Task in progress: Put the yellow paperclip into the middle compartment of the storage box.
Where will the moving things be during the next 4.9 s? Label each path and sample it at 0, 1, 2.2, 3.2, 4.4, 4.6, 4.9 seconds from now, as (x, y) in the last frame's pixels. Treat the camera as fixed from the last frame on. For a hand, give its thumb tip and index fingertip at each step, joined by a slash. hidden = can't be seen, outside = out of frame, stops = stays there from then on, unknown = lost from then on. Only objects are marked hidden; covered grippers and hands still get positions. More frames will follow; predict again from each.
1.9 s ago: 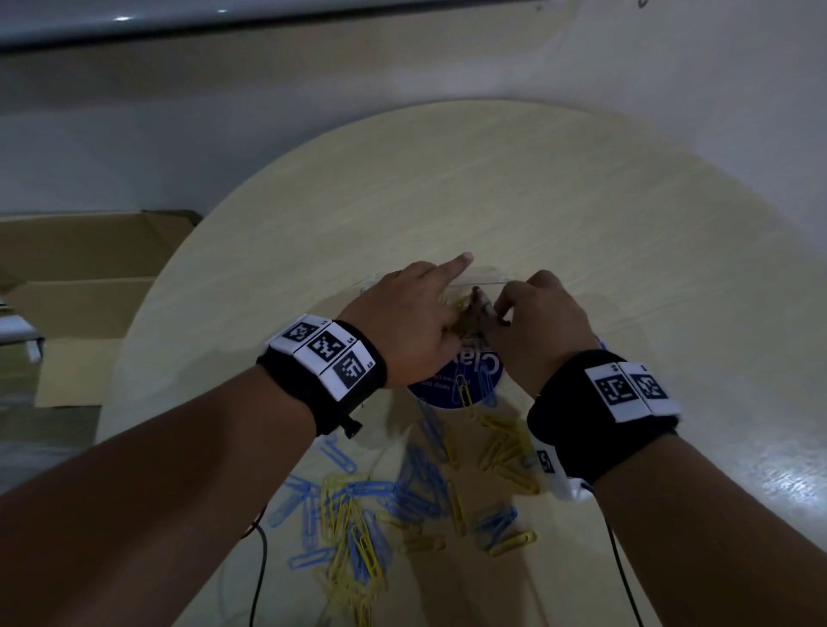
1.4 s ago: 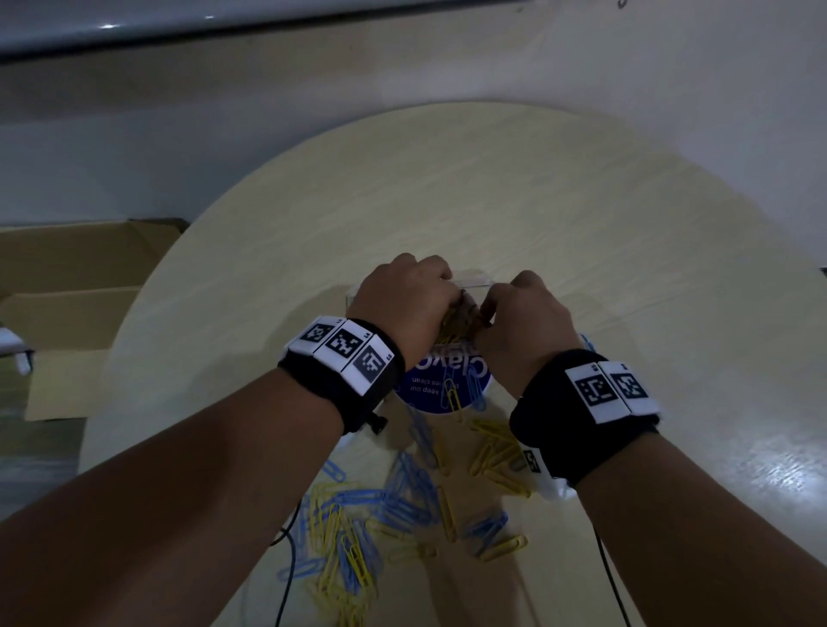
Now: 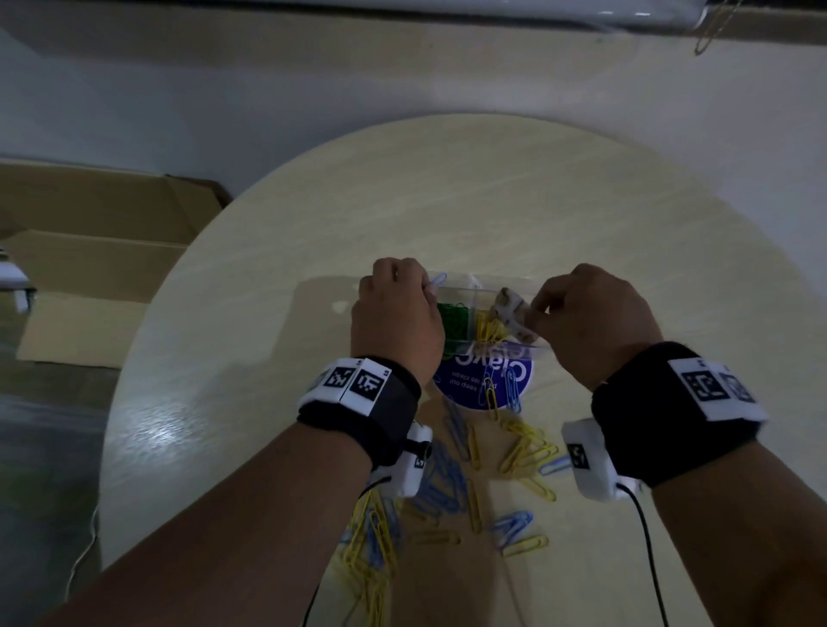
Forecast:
small white and brown cardboard divider: (514, 314) (522, 306) (542, 296) (590, 345) (573, 308) (574, 300) (571, 299)
left hand: (426, 282)/(420, 287) (411, 306)/(410, 298) (433, 426)/(436, 428) (514, 326)/(495, 330) (515, 327)/(491, 331) (508, 332)/(505, 315) (508, 333)/(504, 329)
right hand: (519, 306)/(534, 318) (524, 308)/(539, 323) (557, 302)/(562, 314) (607, 341)/(612, 358) (589, 304)/(595, 317) (584, 300)/(593, 311) (580, 300)/(590, 311)

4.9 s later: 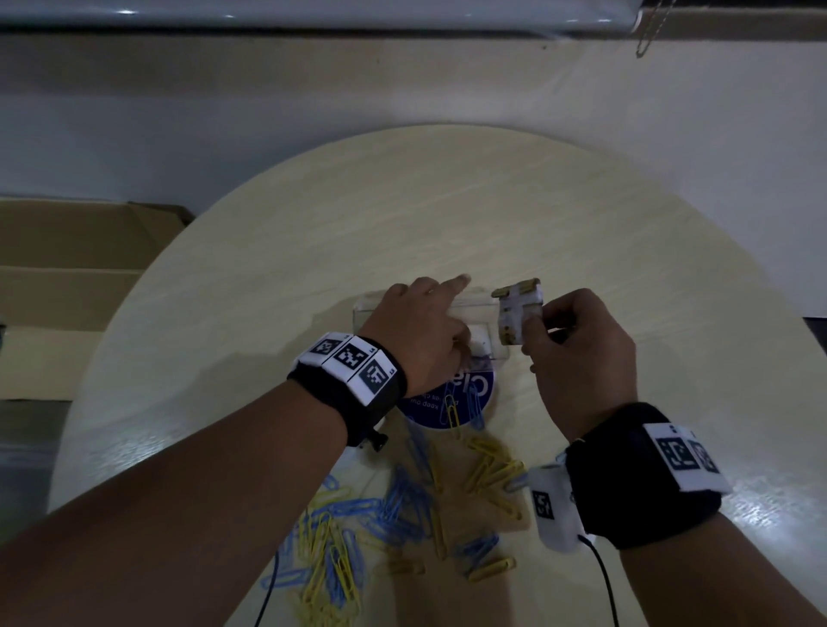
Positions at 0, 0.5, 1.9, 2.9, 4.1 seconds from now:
small white and brown cardboard divider: (519, 312) (474, 316) (452, 318) (456, 334) (456, 334)
bunch of yellow paperclips: hidden hidden hidden (454, 497) (453, 478)
bunch of blue paperclips: (398, 509) (398, 509) (398, 509) (366, 521) (371, 518)
left hand: (465, 348)/(464, 343) (455, 348)/(440, 356) (346, 314)/(353, 312) (327, 609)/(338, 536) (280, 512)/(291, 477)
right hand: (529, 312)/(540, 322) (481, 315)/(496, 323) (450, 309)/(476, 353) outside/(367, 568) (460, 442)/(464, 454)

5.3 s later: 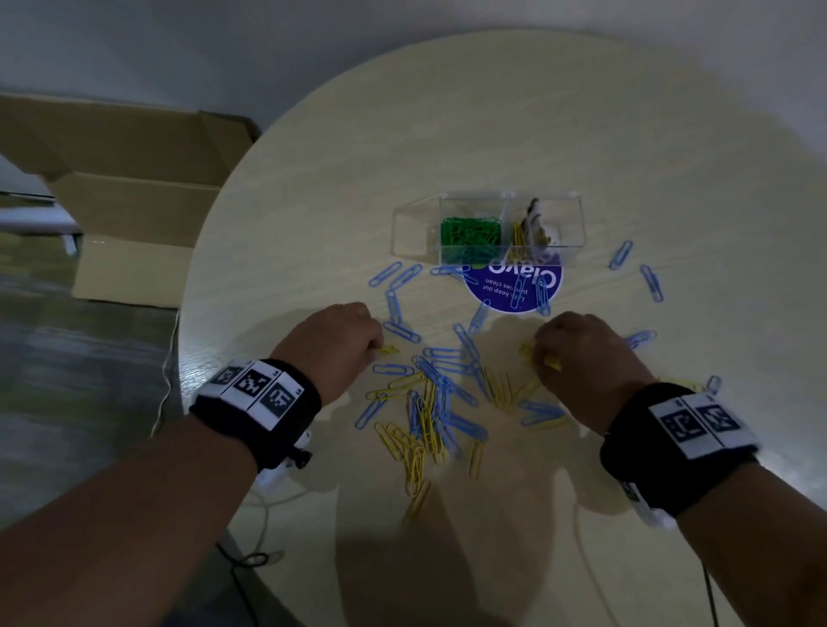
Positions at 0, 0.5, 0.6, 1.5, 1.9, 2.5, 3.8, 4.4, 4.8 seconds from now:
bunch of yellow paperclips: (386, 349) (390, 333) (427, 288) hidden hidden hidden hidden hidden hidden
bunch of yellow paperclips: (540, 357) (546, 351) (557, 325) hidden hidden hidden hidden hidden hidden
bunch of yellow paperclips: hidden hidden hidden hidden hidden (385, 441) (397, 446) (416, 412) (523, 214)
bunch of yellow paperclips: hidden hidden hidden hidden hidden (520, 384) (527, 395) (548, 386) (594, 286)
bunch of blue paperclips: (439, 388) (439, 388) (439, 388) (439, 388) (438, 386) (446, 382) (462, 369) stops
left hand: (375, 355)/(374, 351) (385, 338)/(394, 337) (422, 300)/(427, 295) (420, 290)/(426, 287) (390, 439)/(397, 394) (331, 442)/(334, 435) (383, 456)/(387, 448) (405, 426)/(415, 415) (521, 217)/(518, 208)
right hand: (543, 368)/(541, 369) (536, 354)/(532, 350) (548, 333)/(549, 329) (573, 225)/(572, 215) (463, 457)/(453, 391) (455, 497)/(434, 444) (548, 390)/(532, 384) (549, 391)/(552, 393) (597, 304)/(611, 309)

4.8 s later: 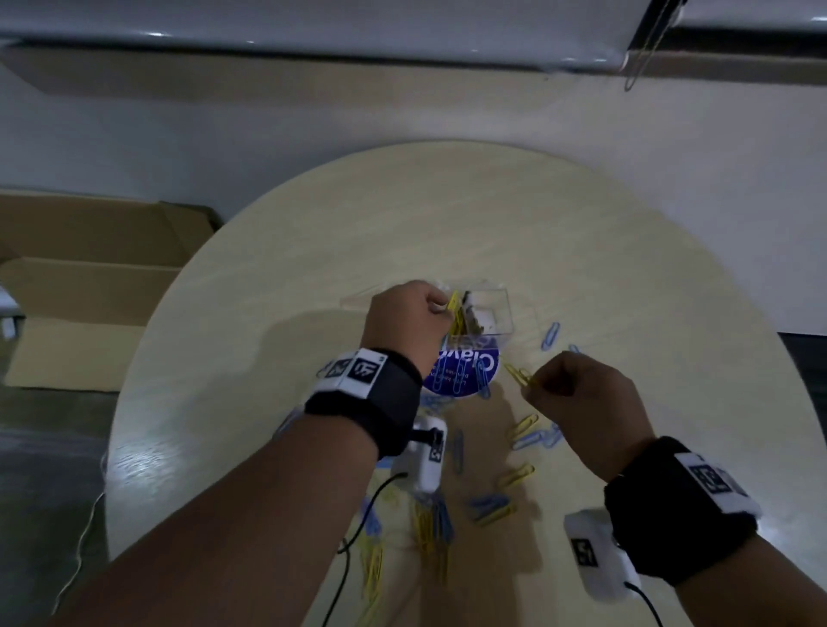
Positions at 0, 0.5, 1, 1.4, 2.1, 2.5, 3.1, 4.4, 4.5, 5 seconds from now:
bunch of yellow paperclips: (518, 375) (471, 297) hidden hidden hidden hidden hidden hidden hidden hidden
bunch of yellow paperclips: hidden hidden hidden (367, 558) (367, 558) (367, 558) (341, 541) (454, 298) hidden hidden
bunch of yellow paperclips: hidden hidden hidden (404, 533) (404, 533) (402, 534) (375, 482) (509, 360) (510, 339) hidden
left hand: (450, 312)/(448, 303) (410, 312)/(407, 292) (352, 514)/(370, 499) (316, 572)/(327, 526) (278, 500)/(283, 495) (280, 497)/(286, 488) (321, 564)/(326, 552) (457, 299)/(445, 293) (456, 296)/(439, 282) (375, 336)/(382, 325)
right hand: (524, 390)/(536, 396) (475, 315)/(481, 320) (476, 484)/(465, 469) (457, 596)/(450, 518) (447, 485)/(438, 469) (402, 537)/(412, 527) (384, 486)/(385, 478) (504, 371)/(513, 365) (502, 349)/(515, 343) (472, 296)/(474, 293)

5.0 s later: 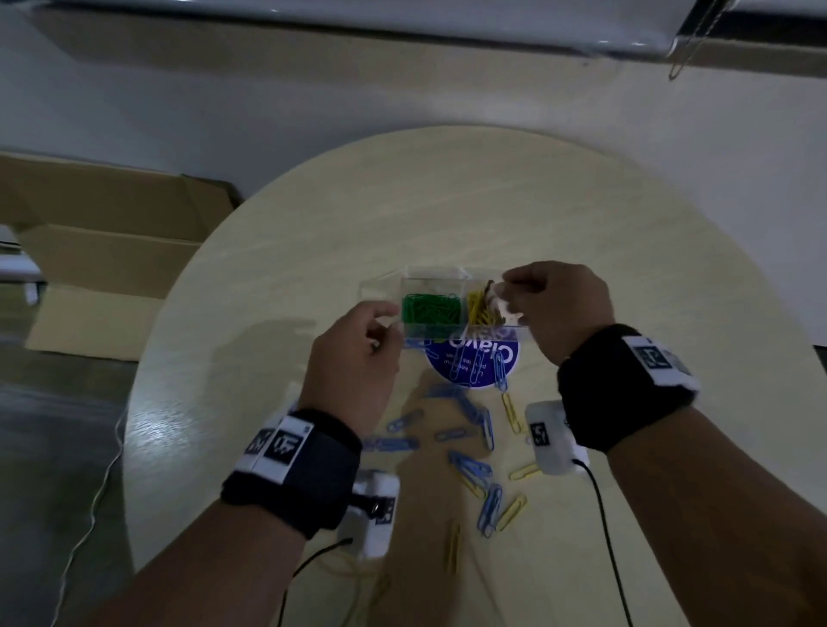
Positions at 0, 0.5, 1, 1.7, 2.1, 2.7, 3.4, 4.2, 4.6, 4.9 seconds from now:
bunch of yellow paperclips: hidden (373, 604) (373, 604) (374, 557) (392, 548) (421, 508) (479, 293) hidden hidden hidden
bunch of yellow paperclips: hidden hidden (510, 516) (510, 516) (506, 529) (512, 540) (545, 401) hidden hidden hidden
bunch of blue paperclips: hidden (444, 432) (391, 426) (391, 426) (391, 426) (391, 426) hidden hidden (384, 412) (376, 405)
left hand: (397, 320)/(404, 310) (411, 516)/(440, 468) (380, 525)/(384, 518) (365, 567)/(377, 547) (386, 549)/(385, 545) (365, 555)/(388, 532) (479, 301)/(476, 296) (424, 334)/(433, 332) (435, 506)/(457, 455) (421, 503)/(447, 479)
right hand: (497, 286)/(500, 282) (508, 595)/(502, 489) (542, 476)/(533, 451) (570, 450)/(553, 440) (526, 539)/(524, 552) (534, 565)/(528, 557) (552, 415)/(553, 411) (503, 284)/(507, 283) (517, 554)/(523, 484) (552, 548)/(550, 488)

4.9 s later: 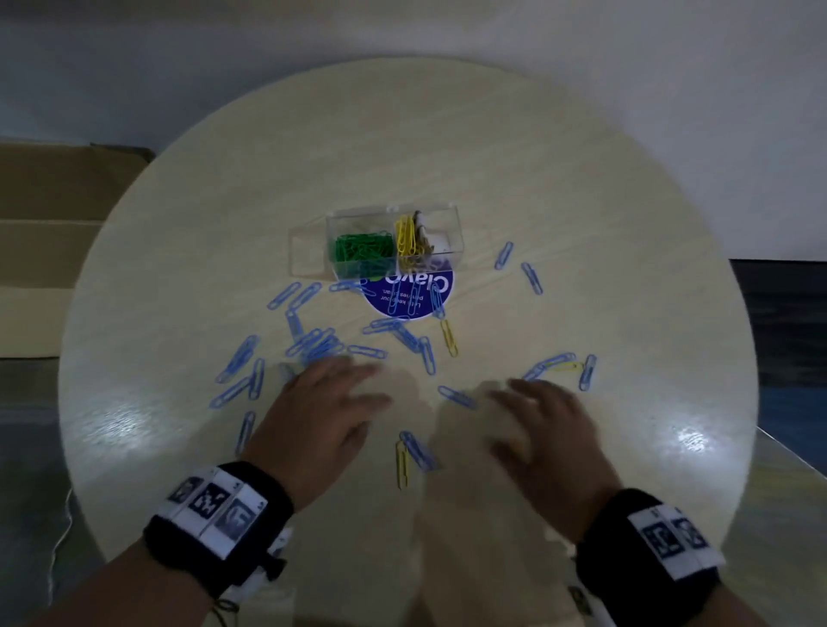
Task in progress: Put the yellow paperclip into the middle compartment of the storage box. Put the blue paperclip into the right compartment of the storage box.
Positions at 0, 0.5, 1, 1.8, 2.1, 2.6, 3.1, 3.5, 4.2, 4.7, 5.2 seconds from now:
yellow paperclip: (567, 366) hidden hidden hidden hidden hidden (429, 219) hidden hidden hidden hidden
yellow paperclip: (448, 337) (448, 337) (448, 337) (451, 336) (451, 335) (441, 281) (430, 220) hidden hidden hidden hidden
yellow paperclip: (401, 464) (378, 452) (359, 463) hidden hidden (407, 227) hidden hidden hidden hidden hidden
bunch of blue paperclips: (317, 346) (314, 349) (314, 349) (314, 349) (314, 349) (314, 349) (314, 349) (314, 349) (348, 372) (372, 372) (376, 362)
left hand: (367, 427)/(389, 403) (365, 441)/(390, 422) (350, 481)/(356, 474) (284, 399)/(289, 390) (296, 401)/(294, 397) (401, 216)/(398, 224) (350, 201)/(341, 216) (240, 340)/(236, 336) (295, 336)/(303, 315) (335, 375)/(340, 346) (349, 367)/(355, 335)
right hand: (489, 446)/(487, 398) (607, 386)/(608, 371) (566, 421)/(571, 422) (456, 322)/(458, 326) (452, 336)/(454, 335) (473, 327)/(467, 325) (433, 228)/(433, 226) (463, 235)/(470, 230) (485, 308)/(484, 279) (446, 371)/(440, 336) (436, 369)/(419, 343)

